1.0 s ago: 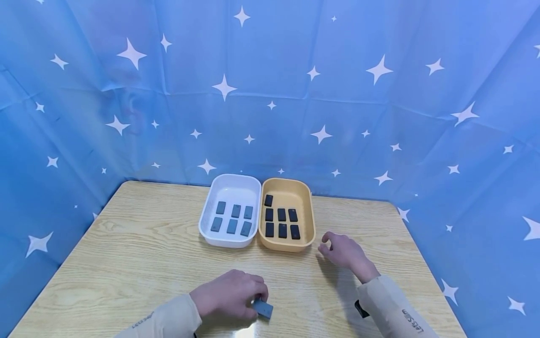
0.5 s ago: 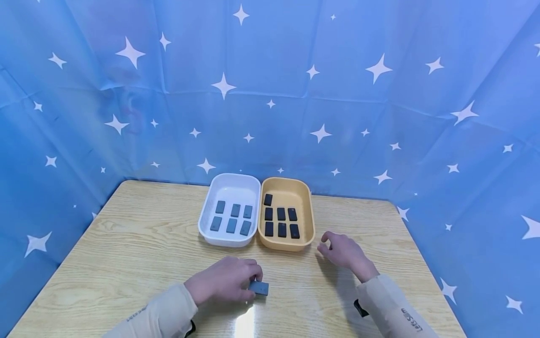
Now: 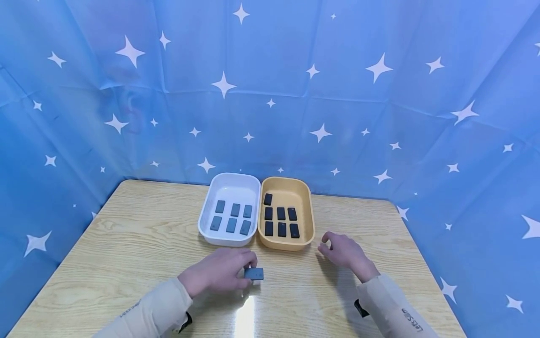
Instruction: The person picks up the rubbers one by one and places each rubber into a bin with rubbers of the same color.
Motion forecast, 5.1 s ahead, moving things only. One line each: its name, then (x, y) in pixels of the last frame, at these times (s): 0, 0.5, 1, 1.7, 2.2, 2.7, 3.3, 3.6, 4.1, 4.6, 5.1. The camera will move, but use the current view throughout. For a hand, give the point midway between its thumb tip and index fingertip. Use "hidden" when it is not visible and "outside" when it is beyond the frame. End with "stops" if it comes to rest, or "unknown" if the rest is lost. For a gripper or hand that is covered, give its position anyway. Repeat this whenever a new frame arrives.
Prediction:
gray-blue rectangular rubber: (254, 273) (248, 257) (244, 241) (231, 207) (225, 194) (227, 186) hidden hidden hidden (225, 192) (225, 192)
left hand: (259, 277) (255, 259) (249, 245) (233, 213) (228, 200) (230, 194) (232, 191) (231, 191) (231, 190) (227, 187) (223, 192)
right hand: (328, 246) (328, 248) (328, 248) (330, 248) (332, 249) (336, 253) (338, 254) (336, 253) (335, 253) (333, 253) (330, 254)

